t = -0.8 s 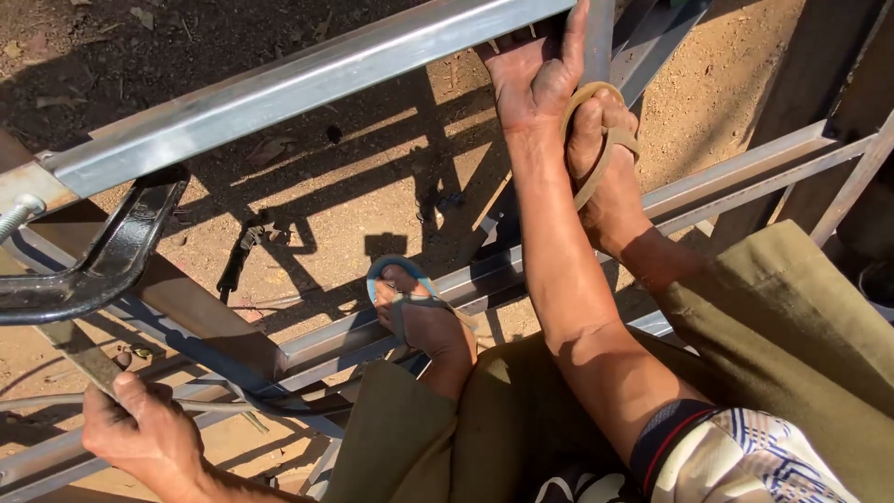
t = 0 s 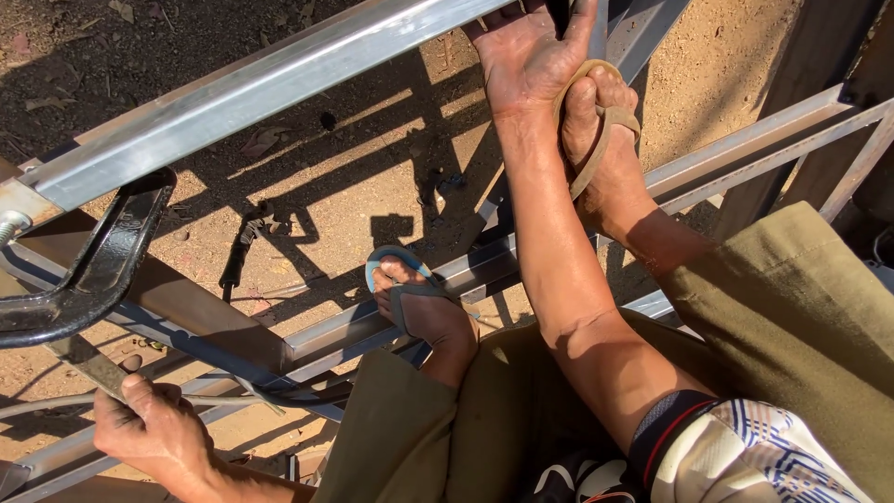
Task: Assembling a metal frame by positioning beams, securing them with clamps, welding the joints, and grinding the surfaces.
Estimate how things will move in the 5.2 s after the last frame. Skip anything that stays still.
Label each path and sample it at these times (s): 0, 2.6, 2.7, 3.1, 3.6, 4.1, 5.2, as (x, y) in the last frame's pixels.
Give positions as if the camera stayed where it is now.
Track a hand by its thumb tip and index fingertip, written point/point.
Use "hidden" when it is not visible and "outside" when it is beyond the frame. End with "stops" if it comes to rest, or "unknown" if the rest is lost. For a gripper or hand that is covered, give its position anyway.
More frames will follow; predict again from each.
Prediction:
long offset ring wrench: (89, 363) (84, 355) (84, 356) (81, 352) (82, 347) (78, 343) (66, 329)
left hand: (130, 380)/(147, 383) (123, 372)/(145, 386) (124, 371)/(146, 384) (124, 373)/(146, 373) (128, 370)/(148, 368) (127, 368)/(141, 356) (120, 363)/(139, 357)

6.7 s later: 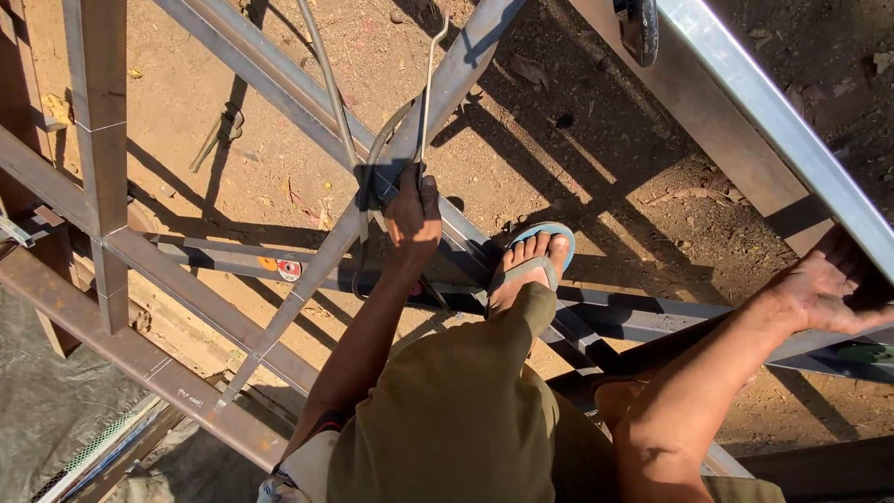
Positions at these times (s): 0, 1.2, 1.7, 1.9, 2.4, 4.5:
long offset ring wrench: (425, 112) (428, 159) (323, 159) (315, 175) (315, 166) hidden
left hand: (429, 179)/(420, 165) (449, 233)/(428, 218) (361, 231)/(338, 211) (340, 226)/(328, 215) (336, 213)/(315, 201) (793, 288)/outside
right hand: outside (884, 306)/outside (878, 319)/(884, 265) (884, 319)/outside (871, 316)/(885, 264) (864, 298)/(839, 237)

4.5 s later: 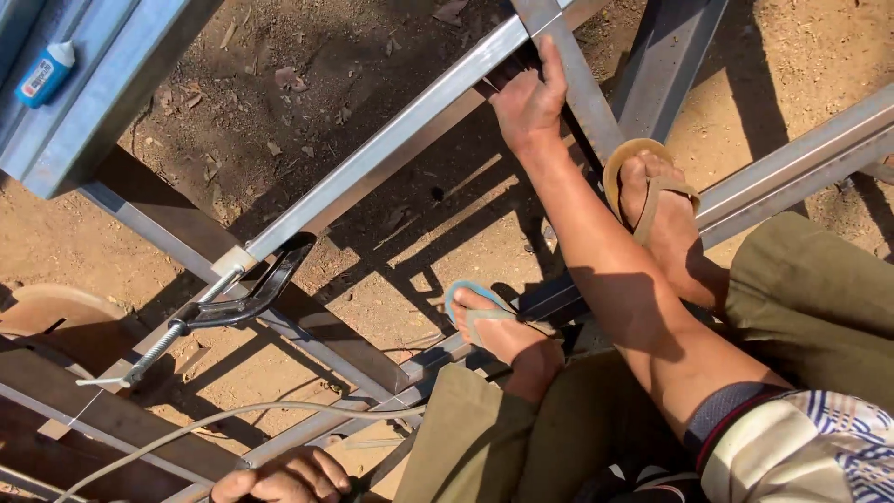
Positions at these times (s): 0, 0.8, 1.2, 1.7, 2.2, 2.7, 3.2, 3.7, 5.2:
welding electrode holder with rod: hidden (422, 244) (465, 235) (468, 228) (479, 235) (480, 241) (466, 252) (463, 256) hidden
left hand: outside/(111, 408) (444, 326)/(399, 282) (472, 313)/(444, 280) (471, 307)/(445, 275) (473, 314)/(449, 286) (473, 315)/(449, 285) (467, 324)/(441, 293) (465, 326)/(437, 294) unknown
right hand: (545, 41)/(517, 25) (550, 50)/(535, 51) (550, 53)/(524, 43) (546, 52)/(513, 29) (547, 55)/(524, 34) (548, 57)/(529, 44) (549, 61)/(535, 86) (545, 61)/(540, 43) (481, 93)/(457, 88)

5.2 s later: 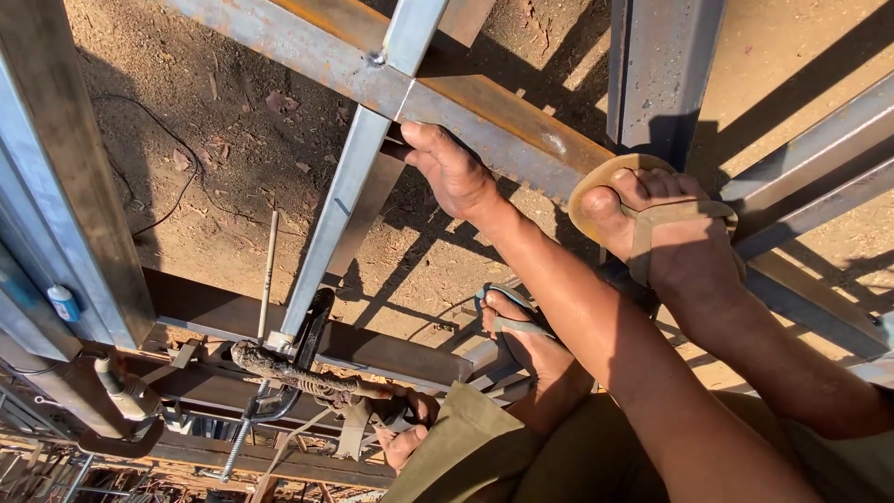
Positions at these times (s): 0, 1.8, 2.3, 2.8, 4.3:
welding electrode holder with rod: hidden (431, 357) (432, 353) (444, 346) (442, 340)
right hand: (417, 132)/(397, 124) (482, 84)/(441, 82) unknown

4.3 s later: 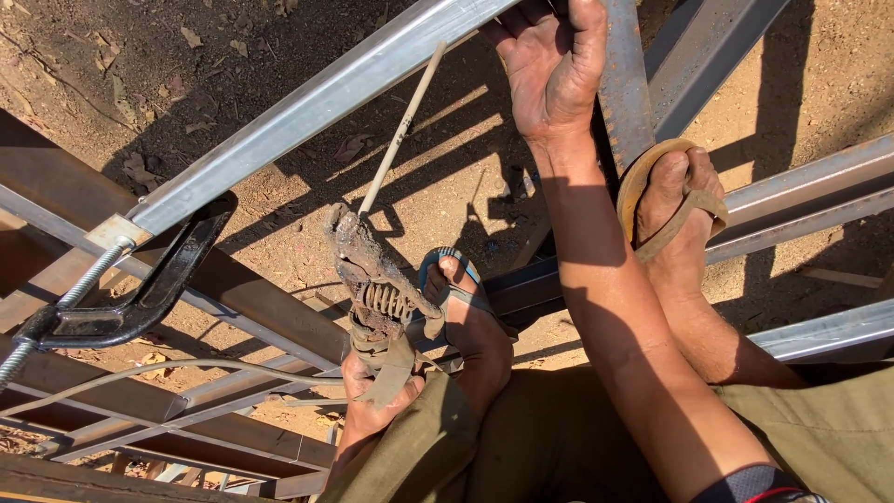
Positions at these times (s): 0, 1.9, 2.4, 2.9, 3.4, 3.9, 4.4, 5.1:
welding electrode holder with rod: (373, 291) (512, 206) (491, 217) (504, 196) (426, 262) (405, 271) (378, 275) (373, 270)
left hand: (421, 377)/(407, 355) (490, 321)/(465, 244) (479, 328)/(455, 251) (488, 322)/(451, 251) (441, 362)/(431, 317) (441, 366)/(426, 334) (430, 367)/(412, 351) (427, 362)/(405, 340)

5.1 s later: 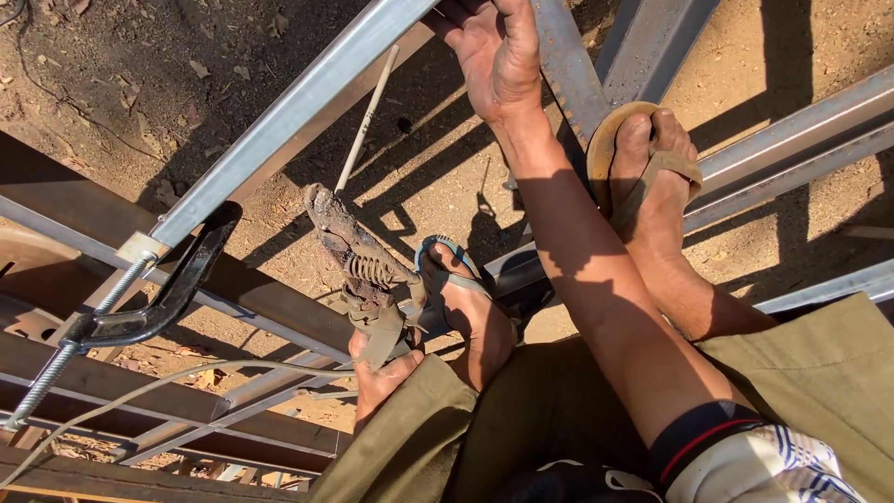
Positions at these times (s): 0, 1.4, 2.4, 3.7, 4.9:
welding electrode holder with rod: (360, 268) (360, 272) (386, 264) (395, 260) (324, 239)
left hand: (418, 351)/(395, 332) (419, 353)/(399, 334) (425, 345)/(406, 307) (427, 339)/(410, 306) (402, 337)/(403, 335)

